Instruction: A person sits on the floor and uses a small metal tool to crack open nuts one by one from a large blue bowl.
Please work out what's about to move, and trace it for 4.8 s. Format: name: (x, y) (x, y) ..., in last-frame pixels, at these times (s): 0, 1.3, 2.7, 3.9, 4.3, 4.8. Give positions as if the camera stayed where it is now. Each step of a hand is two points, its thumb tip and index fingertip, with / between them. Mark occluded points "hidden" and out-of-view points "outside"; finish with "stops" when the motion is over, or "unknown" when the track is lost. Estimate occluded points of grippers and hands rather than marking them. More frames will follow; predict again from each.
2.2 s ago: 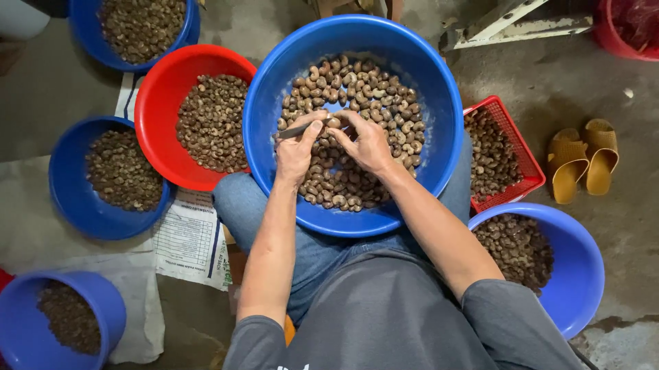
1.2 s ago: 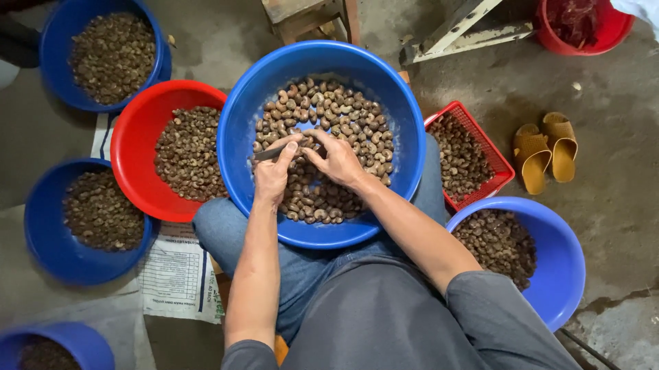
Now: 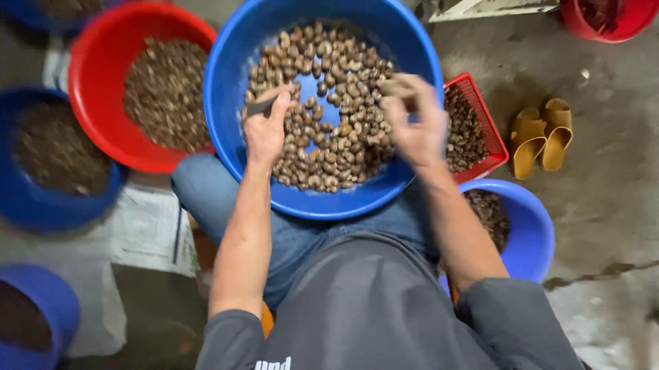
small flat metal knife: (262, 106) (282, 107) (271, 110) (273, 113) (271, 111) (269, 117)
left hand: (287, 95)/(292, 90) (296, 103)/(298, 92) (300, 103)/(305, 95) (302, 107)/(306, 100) (297, 106)/(301, 97) (303, 107)/(307, 100)
right hand: (390, 95)/(399, 74) (336, 157)/(328, 146) (309, 111)/(310, 90) (308, 112)/(308, 91) (305, 116)/(307, 95) (310, 110)/(310, 92)

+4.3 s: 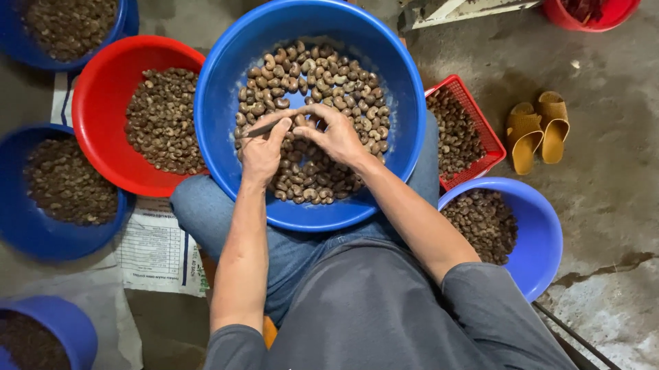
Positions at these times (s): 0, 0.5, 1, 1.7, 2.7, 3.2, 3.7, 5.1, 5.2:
small flat metal knife: (264, 128) (262, 135) (257, 129) (276, 132) (269, 128) (262, 133) (266, 140) (264, 140) (269, 142)
brown cashew nut: (300, 120) (303, 119) (376, 102) hidden hidden hidden hidden hidden hidden
brown cashew nut: hidden hidden hidden hidden (314, 126) (302, 120) (302, 122) (301, 126) (304, 128)
left hand: (289, 122)/(291, 114) (294, 124)/(298, 116) (280, 120)/(281, 110) (292, 127)/(292, 115) (291, 120)/(294, 112) (285, 123)/(291, 115) (293, 129)/(298, 122) (294, 130)/(299, 123) (299, 132)/(302, 125)
right hand: (297, 131)/(298, 111) (301, 125)/(301, 107) (368, 112)/(379, 90) (493, 188)/(505, 179) (315, 136)/(320, 129) (302, 131)/(299, 107) (300, 134)/(297, 106) (301, 136)/(301, 114) (301, 135)/(300, 114)

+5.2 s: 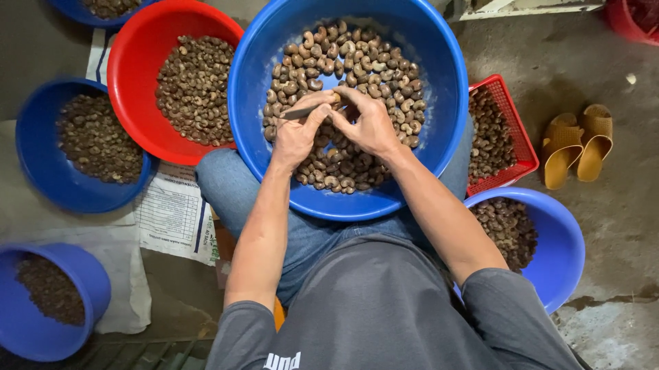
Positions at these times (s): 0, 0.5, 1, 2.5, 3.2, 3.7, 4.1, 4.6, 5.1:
small flat metal knife: (299, 113) (290, 111) (287, 110) (313, 105) (295, 107) (288, 108) (291, 112) stops
brown cashew nut: (336, 104) (344, 103) (351, 88) hidden hidden hidden hidden hidden hidden
left hand: (331, 106)/(335, 99) (324, 103)/(331, 97) (318, 97)/(326, 90) (322, 104)/(324, 94) (320, 100)/(325, 89) (317, 101)/(326, 94) (321, 103)/(328, 96) (327, 113)/(332, 103) (325, 107)/(330, 101)
right hand: (332, 111)/(334, 88) (340, 106)/(333, 92) (360, 93)/(347, 80) (377, 138)/(386, 124) (339, 103)/(343, 91) (332, 109)/(334, 87) (325, 116)/(330, 87) stops

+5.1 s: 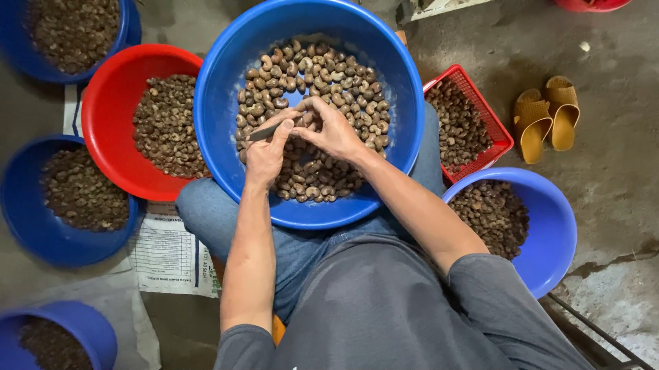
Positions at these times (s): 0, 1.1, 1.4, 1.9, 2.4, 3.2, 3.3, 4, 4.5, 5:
small flat metal knife: (265, 133) (255, 135) (258, 135) (262, 134) (260, 132) (272, 128) (272, 126) (276, 122) (262, 123) (257, 130)
left hand: (293, 123)/(297, 116) (282, 121)/(286, 112) (288, 123)/(293, 115) (290, 123)/(294, 116) (287, 121)/(291, 114) (288, 122)/(291, 114) (286, 120)/(290, 112) (288, 116)/(289, 108) (281, 115)/(284, 105) (282, 121)/(286, 110)
right hand: (298, 132)/(297, 108) (296, 127)/(300, 107) (296, 129)/(300, 106) (296, 133)/(296, 111) (301, 123)/(295, 113) (482, 170)/(493, 187) (483, 197)/(491, 198) (331, 158)/(332, 144) (305, 120)/(311, 118) (297, 123)/(294, 105)

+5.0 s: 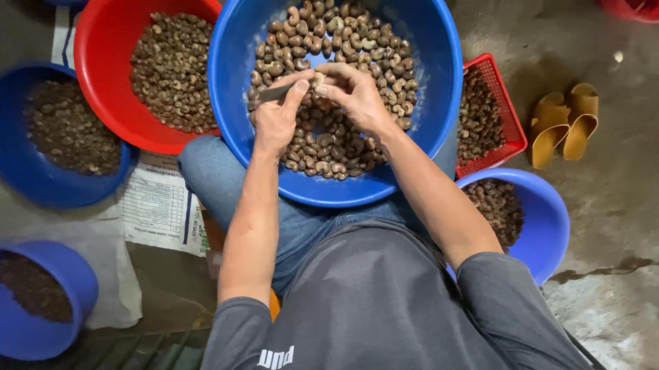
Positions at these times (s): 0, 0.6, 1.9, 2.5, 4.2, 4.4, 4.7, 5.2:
small flat metal knife: (275, 94) (271, 97) (286, 98) (299, 99) (305, 101) (303, 102) (302, 99) (299, 97)
brown cashew nut: (318, 80) (317, 83) (503, 135) hidden hidden hidden hidden hidden
left hand: (304, 87)/(309, 75) (306, 86)/(313, 79) (306, 89)/(310, 80) (314, 94)/(317, 85) (318, 97)/(318, 93) (315, 99)/(314, 88) stops
right hand: (319, 92)/(317, 70) (315, 94)/(318, 71) (512, 125)/(516, 124) (495, 136)/(506, 121) unknown

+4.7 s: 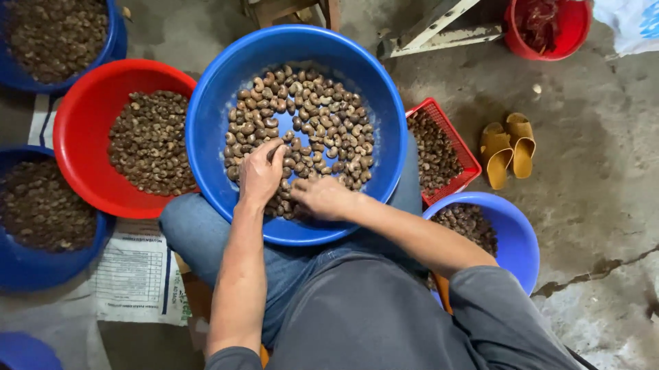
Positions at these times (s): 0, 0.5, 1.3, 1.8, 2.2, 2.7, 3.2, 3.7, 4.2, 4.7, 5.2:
small flat metal knife: (272, 153) (269, 151) (256, 151) (244, 148) (241, 147) (246, 147) (248, 149) (248, 152) stops
brown cashew nut: hidden hidden (296, 144) (280, 137) (279, 138) (282, 141) (282, 137) (285, 138) (285, 137) (281, 142) (282, 144)
left hand: (283, 149)/(281, 144) (285, 147)/(284, 142) (285, 144)/(290, 139) (268, 137)/(272, 132) (270, 137)/(275, 132) (272, 139)/(277, 135) (276, 143)/(278, 135) (275, 142)/(279, 136) (271, 141)/(275, 133) stops
right hand: (300, 207)/(293, 192) (296, 186)/(299, 178) (298, 145)/(295, 131) (284, 144)/(282, 125) (280, 147)/(281, 128) (281, 151)/(281, 133) (288, 137)/(279, 129) (296, 135)/(280, 126) (295, 134)/(279, 125) (287, 146)/(284, 129) (284, 153)/(283, 132)

